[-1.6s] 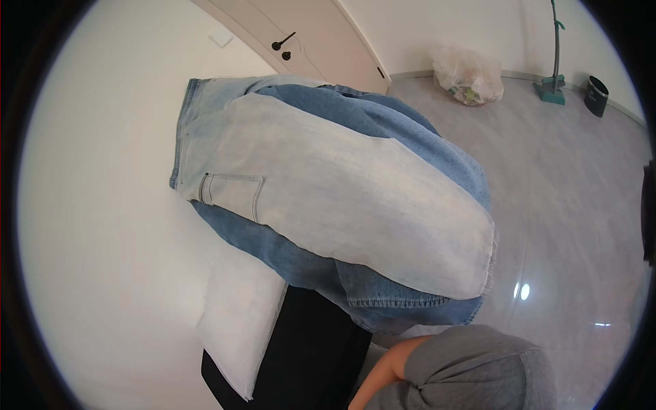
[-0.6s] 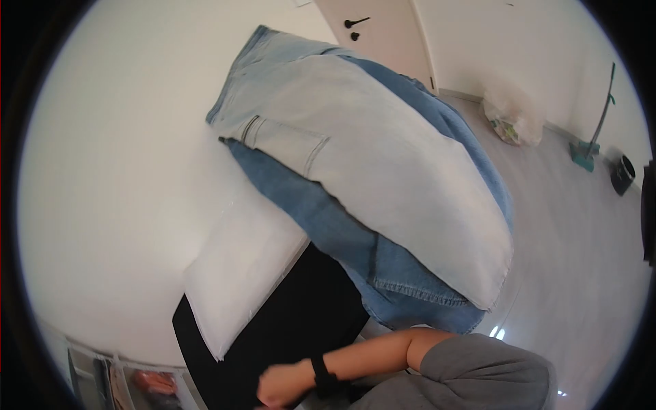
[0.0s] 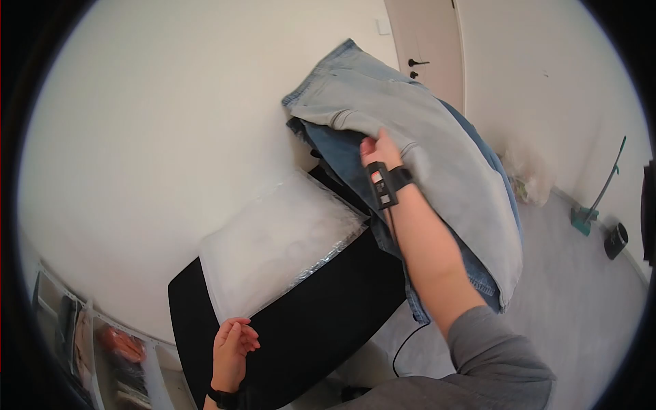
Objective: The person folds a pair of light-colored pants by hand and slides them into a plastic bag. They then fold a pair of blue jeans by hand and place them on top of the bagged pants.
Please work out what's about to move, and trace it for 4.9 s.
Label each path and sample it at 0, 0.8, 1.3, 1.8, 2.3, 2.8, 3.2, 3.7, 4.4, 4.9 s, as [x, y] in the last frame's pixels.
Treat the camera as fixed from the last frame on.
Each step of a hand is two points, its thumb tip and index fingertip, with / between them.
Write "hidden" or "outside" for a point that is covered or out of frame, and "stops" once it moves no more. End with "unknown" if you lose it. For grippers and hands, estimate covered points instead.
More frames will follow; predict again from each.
light-wash denim cargo pants: [410, 131] [404, 78] [254, 205] [133, 366] [216, 356] [262, 354] [272, 355] [250, 356] [278, 356] [288, 349]
left hand: [235, 323]/[247, 322] [231, 345]/[233, 329] unknown

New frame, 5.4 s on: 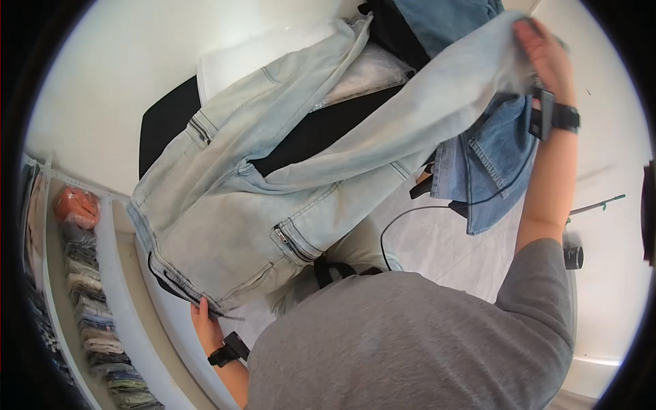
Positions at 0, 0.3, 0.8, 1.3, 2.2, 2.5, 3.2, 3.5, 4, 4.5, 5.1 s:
light-wash denim cargo pants: [277, 190] [281, 185] [290, 184] [277, 170] [264, 195] [255, 195] [248, 176] [242, 173] [227, 96] [234, 41] [197, 51]
left hand: [204, 299]/[201, 290] [200, 303]/[198, 295] [199, 302]/[200, 294] [161, 326]/[156, 320] [201, 333]/[198, 322] [168, 307]/[163, 295] [169, 282]/[148, 249] [121, 247]/[107, 227] unknown
right hand: [535, 22]/[523, 18] [508, 79]/[515, 78] [512, 79]/[520, 90] outside/[549, 3] [467, 123]/[473, 133] [383, 114]/[384, 107] [243, 185]/[268, 181] [262, 195]/[256, 174] [323, 144]/[311, 138] [330, 89]/[334, 78] [311, 113]/[309, 102]

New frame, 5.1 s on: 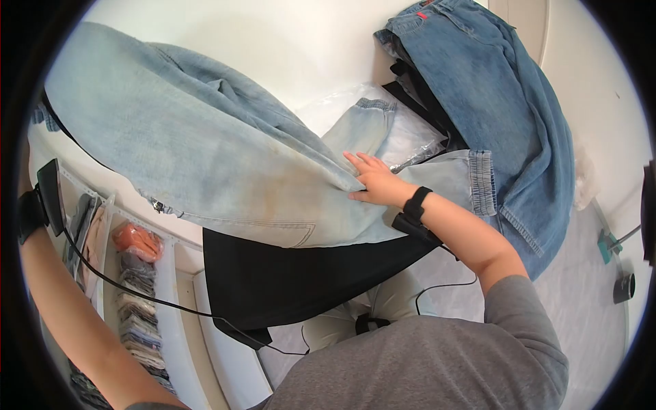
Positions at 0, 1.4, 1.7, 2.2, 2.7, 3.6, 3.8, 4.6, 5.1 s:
light-wash denim cargo pants: [246, 159] [284, 261] [299, 254] [329, 249] [346, 244] [327, 243] [308, 191] [303, 226] [292, 239]
right hand: [353, 198]/[351, 186] [368, 200]/[352, 190] [395, 207]/[385, 189] [437, 289]/[450, 259] [484, 237]/[476, 238] [490, 117]/[487, 116] [474, 4]/[467, 4] [503, 22]/[493, 20] [493, 27]/[484, 27]

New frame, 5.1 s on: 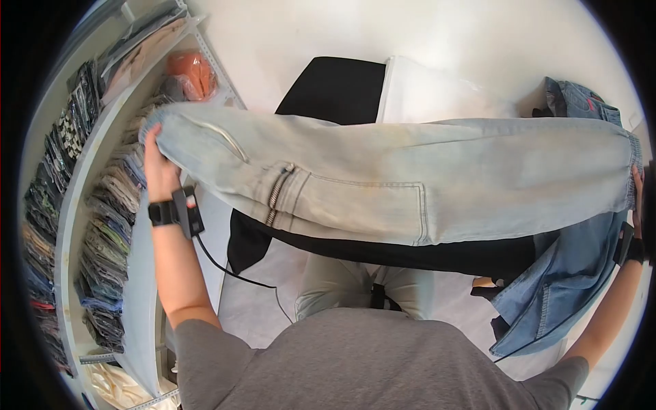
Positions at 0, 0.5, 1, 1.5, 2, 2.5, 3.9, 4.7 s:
light-wash denim cargo pants: [405, 176] [449, 188] [434, 197] [438, 203] [440, 202] [437, 194] [452, 201] [476, 213]
left hand: [161, 128]/[172, 120] [239, 163]/[243, 158] [274, 187]/[267, 162] [352, 221]/[376, 198] [354, 227]/[366, 221] [351, 221]/[366, 215] [286, 219]/[307, 194] [190, 114]/[196, 94]
right hand: [635, 170]/[629, 162] [625, 215]/[620, 213] [612, 227]/[612, 223] [609, 244]/[616, 236] [442, 153]/[449, 150] [443, 133]/[446, 130] [549, 264]/[553, 263] [639, 252]/[636, 240]

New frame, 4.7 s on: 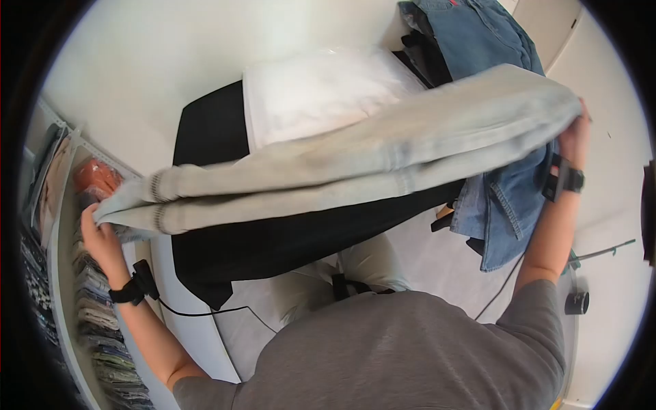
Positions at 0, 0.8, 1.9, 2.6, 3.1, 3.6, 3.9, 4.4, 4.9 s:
light-wash denim cargo pants: [354, 164] [337, 175] [332, 177] [338, 181] [338, 181] [338, 181] [332, 183] [356, 167] [356, 167]
left hand: [100, 223]/[95, 205] [197, 181]/[196, 166] [263, 234]/[263, 210] [287, 258]/[295, 254] [290, 265]/[294, 263] [301, 272]/[299, 270] [302, 273]/[300, 271] [268, 241]/[258, 217] [269, 253]/[270, 224]
right hand: [576, 97]/[565, 88] [501, 85]/[505, 82] [309, 275]/[304, 256] [377, 212]/[350, 199] [437, 175]/[418, 150] [372, 187]/[362, 164] [338, 128]/[339, 116] [408, 114]/[405, 84] [490, 122]/[490, 111]

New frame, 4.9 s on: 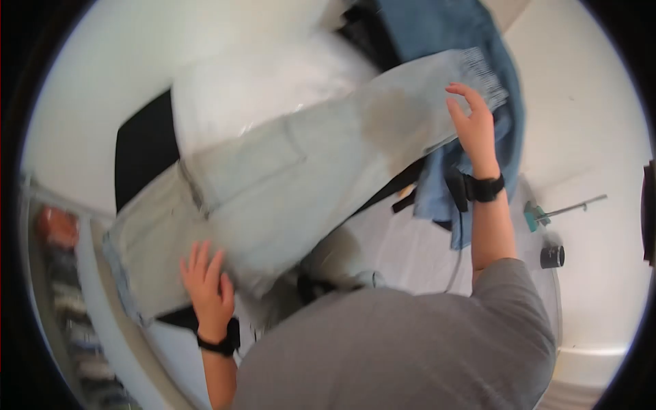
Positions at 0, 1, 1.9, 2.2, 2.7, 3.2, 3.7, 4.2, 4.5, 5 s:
light-wash denim cargo pants: [302, 179] [258, 190] [276, 170] [307, 150] [302, 162] [225, 201] [201, 219] [201, 219] [201, 219] [207, 212]
left hand: [226, 280]/[220, 250] [208, 278]/[203, 264] [239, 238]/[232, 212] [238, 240]/[233, 213] [239, 240]/[233, 213] [240, 240]/[232, 217] [240, 242]/[230, 225] [161, 304]/[149, 301] [157, 316]/[136, 300] [134, 288]/[138, 288]
right hand: [452, 101]/[451, 89] [317, 198]/[306, 191] [354, 173]/[363, 169] [490, 109]/[501, 104] [479, 85]/[478, 85] [279, 213]/[244, 187] [266, 220]/[239, 199] [258, 236]/[233, 209] unknown

